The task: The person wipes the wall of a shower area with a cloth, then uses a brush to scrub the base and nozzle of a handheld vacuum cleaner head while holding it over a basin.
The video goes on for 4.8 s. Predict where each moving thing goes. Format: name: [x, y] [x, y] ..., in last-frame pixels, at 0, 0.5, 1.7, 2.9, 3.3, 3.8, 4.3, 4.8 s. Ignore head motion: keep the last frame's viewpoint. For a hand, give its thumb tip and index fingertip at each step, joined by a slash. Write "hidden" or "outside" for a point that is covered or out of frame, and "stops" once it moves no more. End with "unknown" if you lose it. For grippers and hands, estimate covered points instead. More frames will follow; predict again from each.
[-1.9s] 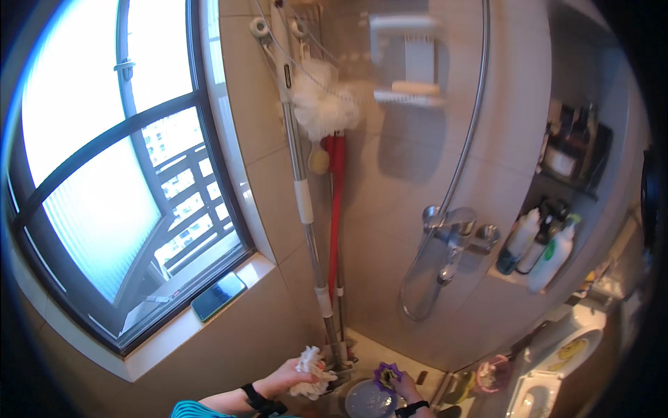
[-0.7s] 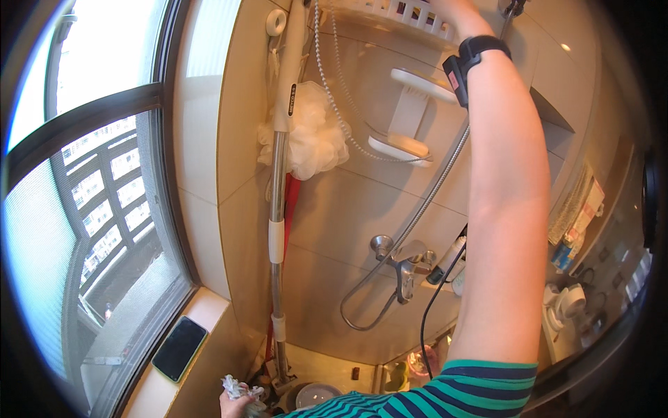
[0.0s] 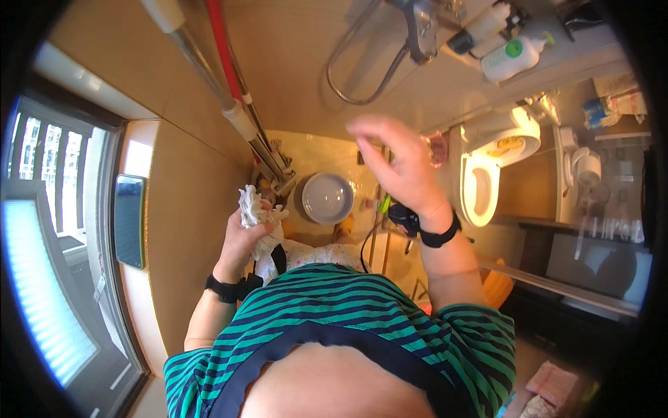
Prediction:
crumpled white wipes: [261, 217] [310, 208] [318, 213] [327, 201] [316, 194] [320, 188] stops
wooden scrub brush: [361, 158] [361, 158] [361, 158] [361, 158] [360, 158] [374, 152] [374, 153] [370, 156]
left hand: [270, 224]/[267, 206] [317, 214]/[318, 203] [321, 211]/[321, 201] [330, 197]/[329, 188] [317, 200]/[314, 191] [322, 192]/[316, 185] stops
right hand: [364, 141]/[359, 128] [350, 211]/[348, 208] [358, 178]/[358, 174] [376, 169]/[379, 167] [356, 164]/[365, 159] [377, 151]/[374, 150] [378, 152]/[374, 149] [374, 156]/[372, 155]

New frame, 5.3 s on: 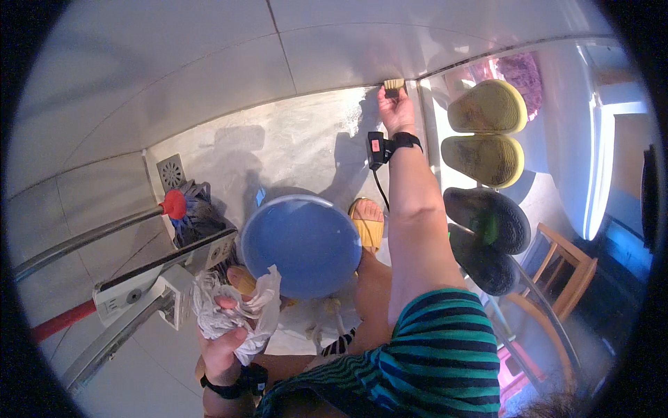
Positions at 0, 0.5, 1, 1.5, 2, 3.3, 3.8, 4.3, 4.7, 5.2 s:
crumpled white wipes: [236, 308] [235, 310] [238, 315] [230, 320] [227, 327] [222, 322] [217, 321] [220, 321] [214, 328] [214, 324]
wooden scrub brush: [394, 88] [390, 87] [399, 87] [393, 84] [393, 126] [395, 97] [314, 107] [259, 112] [336, 96] [270, 106]
left hand: [242, 329]/[228, 297] [241, 330]/[227, 299] [248, 339]/[232, 305] [242, 350]/[226, 317] [239, 356]/[222, 321] [234, 349]/[221, 317] [229, 350]/[214, 317] [231, 350]/[219, 318] [225, 361]/[214, 326] [228, 357]/[214, 321]
right hand: [403, 84]/[393, 79] [399, 86]/[389, 82] [404, 96]/[403, 88] [408, 91]/[400, 80] [408, 135]/[407, 130] [391, 100]/[407, 92] [332, 115]/[328, 90] [276, 113]/[277, 107] [343, 95]/[345, 92] [285, 107]/[285, 99]

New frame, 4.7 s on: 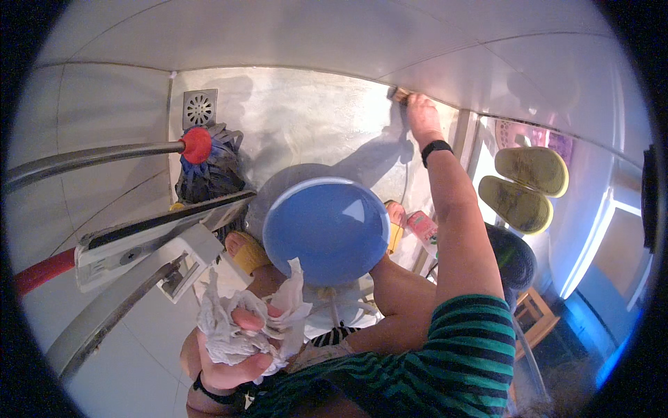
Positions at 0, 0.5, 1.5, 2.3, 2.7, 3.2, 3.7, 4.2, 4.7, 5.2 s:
crumpled white wipes: [252, 321] [256, 317] [275, 308] [278, 306] [279, 307] [285, 303] [287, 307] [287, 309] [280, 320] [269, 322]
wooden scrub brush: [404, 97] [334, 79] [430, 115] [451, 117] [427, 109] [458, 115] [470, 118] [455, 113] [452, 117] [365, 95]
left hand: [266, 362]/[249, 317] [274, 360]/[256, 313] [290, 347]/[273, 302] [289, 343]/[271, 297] [288, 345]/[272, 300] [295, 340]/[277, 295] [299, 341]/[284, 298] [296, 345]/[280, 302] [292, 360]/[277, 317] [283, 361]/[272, 321]
right hand: [407, 99]/[409, 96] [348, 86]/[350, 77] [434, 109]/[434, 105] [444, 115]/[461, 109] [422, 110]/[438, 95] [451, 122]/[460, 110] [464, 128]/[475, 112] [454, 122]/[455, 106] [443, 123]/[455, 115] [368, 104]/[373, 93]

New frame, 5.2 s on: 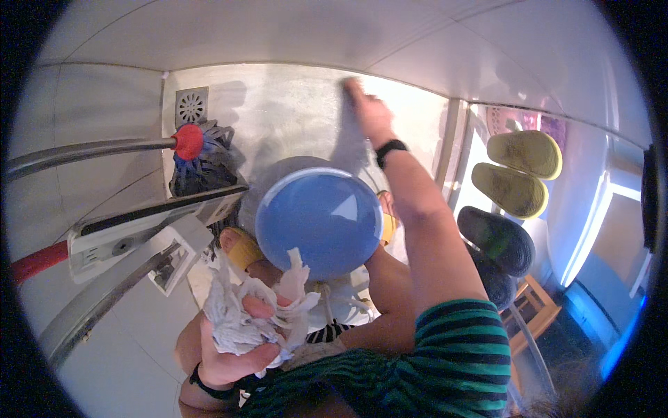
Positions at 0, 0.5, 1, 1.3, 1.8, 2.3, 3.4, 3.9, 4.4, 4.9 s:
crumpled white wipes: [258, 310] [242, 302] [234, 307] [228, 297] [223, 290] [226, 298] [265, 292] [300, 285] [297, 289] [302, 290]
wooden scrub brush: [352, 88] [263, 77] [333, 72] [226, 70] [245, 66] [358, 79] [305, 101] [356, 118] [429, 131] [442, 115]
left hand: [273, 352]/[261, 310] [263, 350]/[251, 304] [253, 351]/[244, 306] [247, 340]/[237, 297] [244, 337]/[237, 293] [242, 344]/[238, 305] [292, 337]/[284, 294] [320, 329]/[315, 289] stops
right hand: [355, 95]/[360, 86] [286, 80]/[281, 71] [348, 86]/[326, 69] [247, 78]/[232, 66] [269, 79]/[254, 67] [374, 94]/[358, 74] [310, 113]/[311, 98] [371, 133]/[362, 109] [430, 140]/[432, 121] [431, 122]/[444, 107]

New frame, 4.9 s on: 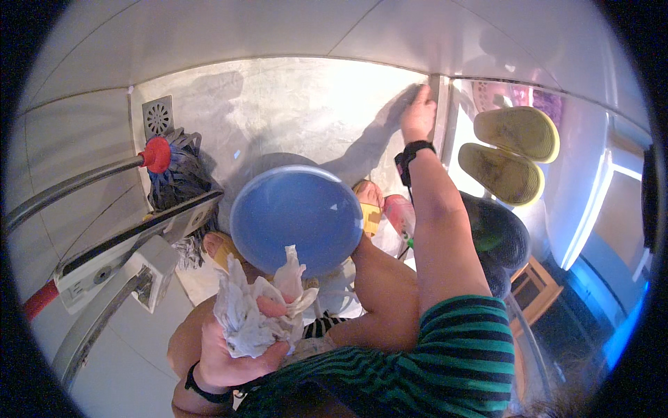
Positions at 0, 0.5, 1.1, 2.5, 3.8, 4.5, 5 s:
crumpled white wipes: [262, 307] [258, 312] [254, 331] [251, 344] [238, 356] [251, 346] [294, 312]
wooden scrub brush: [421, 94] [346, 117] stops
pink spray bottle with green trigger: [401, 217] [401, 217] [401, 217] [401, 217] [405, 191] [404, 189] [415, 132]
left hand: [285, 347]/[275, 309] [285, 340]/[276, 302] [277, 345]/[257, 300] [270, 355]/[256, 322] [257, 365]/[239, 331] [277, 353]/[262, 322] [325, 344]/[321, 310]
right hand: [411, 102]/[424, 85] [385, 102]/[396, 71] [441, 233]/[462, 207] [341, 297]/[336, 289] [383, 233]/[399, 222] [406, 216]/[407, 217] [449, 124]/[462, 122]

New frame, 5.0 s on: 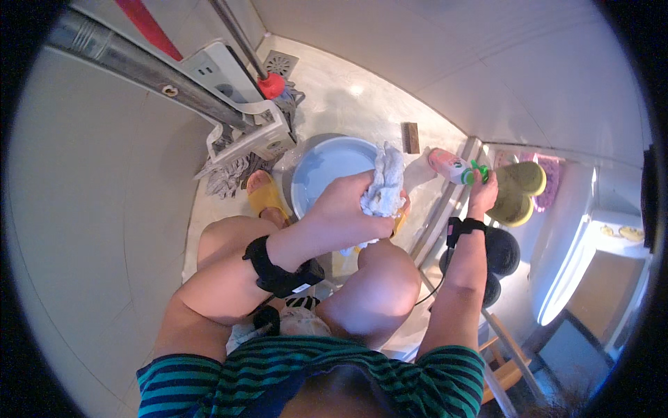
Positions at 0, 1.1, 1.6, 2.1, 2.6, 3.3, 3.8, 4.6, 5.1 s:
crumpled white wipes: [383, 188] [340, 194] [297, 181] [289, 170] [302, 178] [315, 164] [311, 161] [333, 167] [335, 175]
wooden scrub brush: [411, 138] [413, 140] [381, 87] [369, 80] [349, 74] [308, 105] [343, 112] [355, 129] [392, 92]
pink spray bottle with green trigger: [454, 167] [466, 153] stops
left hand: [392, 225]/[399, 197] [357, 229]/[357, 197] [318, 214]/[315, 180] [307, 206]/[305, 172] [322, 213]/[318, 175] [331, 199]/[329, 161] [327, 194]/[326, 157] [350, 203]/[351, 169] [348, 207]/[348, 176]
right hand: [478, 170]/[487, 173] [411, 150]/[425, 140] [388, 98]/[390, 88] [381, 93]/[378, 77] [363, 87]/[360, 73] [319, 104]/[316, 93] [361, 114]/[353, 102] [372, 130]/[365, 119] [401, 103]/[400, 94]

